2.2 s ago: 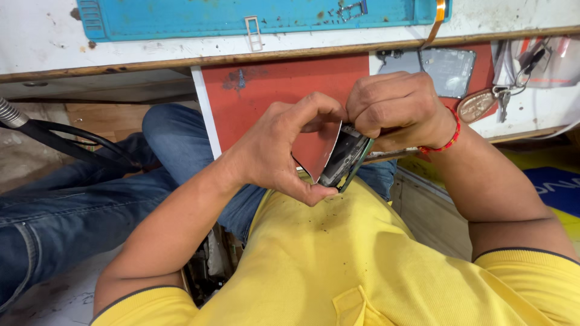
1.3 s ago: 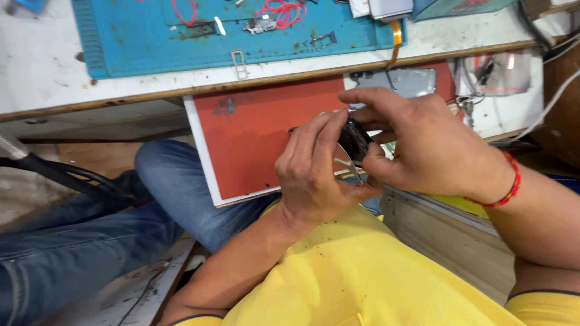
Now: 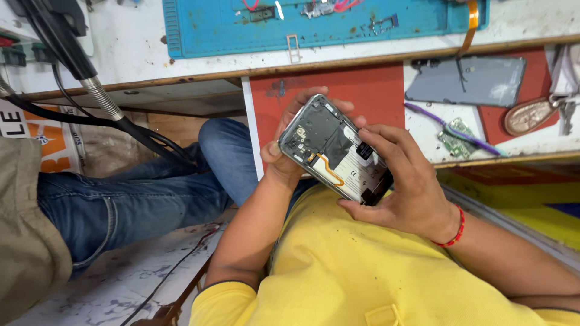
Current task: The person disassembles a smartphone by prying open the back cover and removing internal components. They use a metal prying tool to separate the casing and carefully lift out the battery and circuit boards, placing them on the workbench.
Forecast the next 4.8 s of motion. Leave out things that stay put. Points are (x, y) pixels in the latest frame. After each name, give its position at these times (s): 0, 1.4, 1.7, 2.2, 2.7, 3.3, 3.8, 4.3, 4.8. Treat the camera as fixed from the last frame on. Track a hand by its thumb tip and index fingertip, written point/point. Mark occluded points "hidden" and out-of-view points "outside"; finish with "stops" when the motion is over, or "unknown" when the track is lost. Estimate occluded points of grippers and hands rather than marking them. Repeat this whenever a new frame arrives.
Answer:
opened smartphone with peeling screen: (337, 150) (338, 153) (339, 154) (327, 178) (328, 182) (327, 181) (329, 146) (314, 122) (341, 105)
left hand: (269, 151)/(323, 92) (271, 142)/(319, 96) (275, 141)/(325, 97) (273, 147)/(327, 119) (276, 142)/(330, 123) (275, 140)/(330, 122) (274, 131)/(315, 88) (296, 112)/(302, 72) (348, 65)/(332, 39)
right hand: (345, 204)/(363, 132) (338, 210)/(368, 140) (339, 209)/(370, 143) (346, 199)/(356, 162) (346, 194)/(349, 168) (357, 190)/(369, 171) (342, 212)/(369, 138) (339, 180)/(343, 132) (372, 145)/(369, 136)

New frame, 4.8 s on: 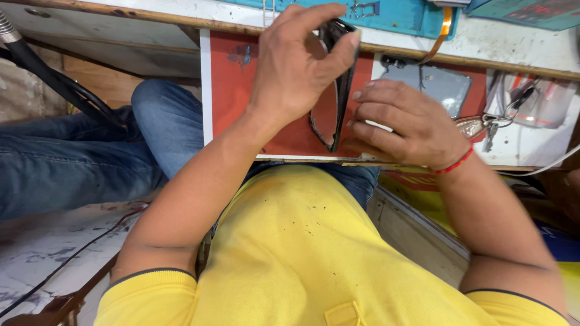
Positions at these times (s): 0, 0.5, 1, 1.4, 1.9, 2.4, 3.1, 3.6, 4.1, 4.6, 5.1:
opened smartphone with peeling screen: (335, 86) (342, 97) (344, 98) (344, 99) (327, 128) (328, 138) (330, 156) (331, 155) (339, 151) (360, 155) (352, 159)
left hand: (354, 43)/(339, 12) (386, 37)/(372, 18) (390, 46)/(379, 25) (393, 45)/(382, 31) (377, 64)/(360, 64) (301, 223)/(348, 117) (320, 227)/(360, 121) (315, 226)/(363, 120) (325, 223)/(368, 110) (348, 218)/(375, 106) (336, 220)/(379, 138)
right hand: (356, 134)/(358, 123) (376, 87)/(366, 96) (370, 97)/(365, 106) (364, 114)/(362, 118) (347, 146)/(338, 143) (355, 133)/(363, 138) (350, 157)/(356, 157) (349, 169)/(358, 165) (356, 176)/(374, 172) (374, 173)/(405, 163) (372, 174)/(397, 171)

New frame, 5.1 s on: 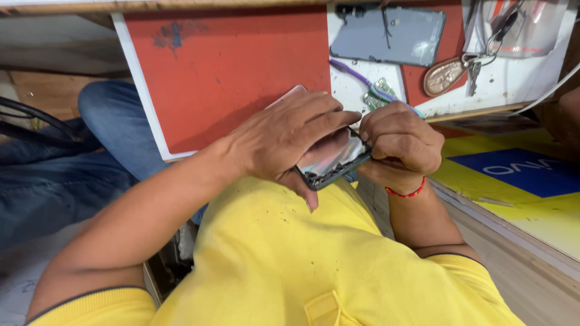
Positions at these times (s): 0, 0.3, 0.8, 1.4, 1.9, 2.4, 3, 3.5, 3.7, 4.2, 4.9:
opened smartphone with peeling screen: (324, 145) (329, 141) (341, 133) (351, 95) (299, 114) (298, 116) (289, 126) (313, 117) (318, 114) (319, 101) (324, 118)
left hand: (316, 216)/(351, 116) (323, 208)/(350, 107) (353, 193)/(359, 83) (345, 148)/(365, 67) (225, 67)/(334, 85) (223, 70)/(327, 80) (191, 111)/(271, 124) (296, 163)/(310, 81) (322, 150)/(326, 88) (342, 138)/(306, 40) (336, 149)/(313, 56)
right hand: (350, 158)/(376, 150) (349, 144)/(377, 141) (371, 131)/(385, 125) (369, 99)/(398, 63) (429, 182)/(455, 171) (347, 131)/(356, 93) (347, 124)/(366, 86) (361, 117)/(368, 103) (353, 108)/(368, 97) (358, 125)/(358, 86) (354, 144)/(361, 109)

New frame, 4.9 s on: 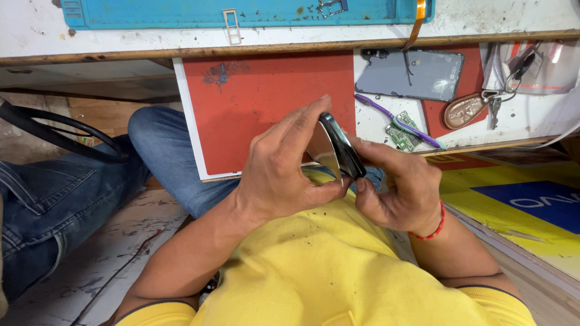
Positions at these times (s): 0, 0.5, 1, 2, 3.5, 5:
opened smartphone with peeling screen: (333, 148) (322, 146) (308, 146) (301, 146) (278, 121) (260, 181)
left hand: (345, 176)/(324, 96) (332, 170)/(312, 100) (327, 170)/(287, 102) (324, 167)/(278, 106) (307, 138)/(256, 82) (196, 168)/(267, 103)
right hand: (362, 172)/(367, 141) (343, 180)/(361, 155) (334, 166)/(333, 129) (333, 146)/(320, 117) (299, 147)/(303, 101) (308, 217)/(305, 178)

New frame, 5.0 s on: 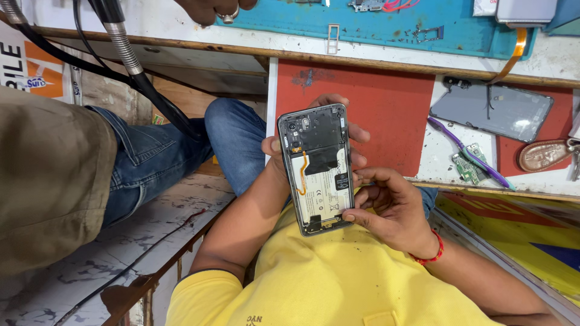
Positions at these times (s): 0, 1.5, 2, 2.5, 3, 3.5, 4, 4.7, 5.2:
opened smartphone with peeling screen: (316, 169) (331, 157) (343, 180) (348, 191) (352, 192) (345, 193) (344, 171) (385, 140) (388, 129)
left hand: (269, 143)/(342, 99) (282, 132)/(351, 87) (312, 146)/(372, 119) (319, 159)/(378, 129) (330, 159)/(382, 130) (315, 157)/(378, 143) (304, 151)/(364, 102) (389, 166)/(384, 99) (394, 157)/(386, 87)
right hand: (351, 215)/(356, 178) (363, 197)/(359, 182) (358, 175)/(358, 158) (365, 161)/(373, 161) (375, 170)/(382, 169) (366, 178)/(381, 186) (385, 183)/(400, 168) (407, 156)/(409, 106) (418, 145)/(410, 103)

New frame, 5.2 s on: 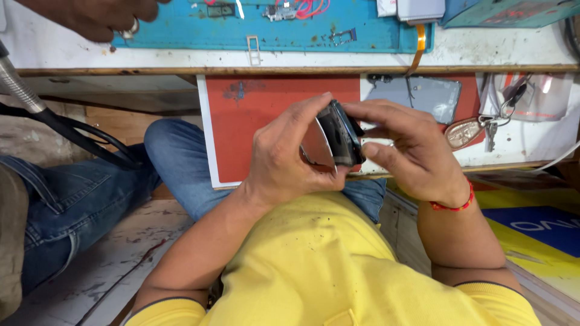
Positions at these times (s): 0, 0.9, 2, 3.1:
opened smartphone with peeling screen: (335, 136) (317, 163) (286, 129) (294, 118)
left hand: (347, 160)/(324, 96) (305, 194)/(323, 123) (306, 142)/(283, 132) (327, 141)/(286, 126)
right hand: (366, 147)/(351, 107) (337, 154)/(348, 135) (310, 142)/(324, 128) (317, 148)/(319, 122)

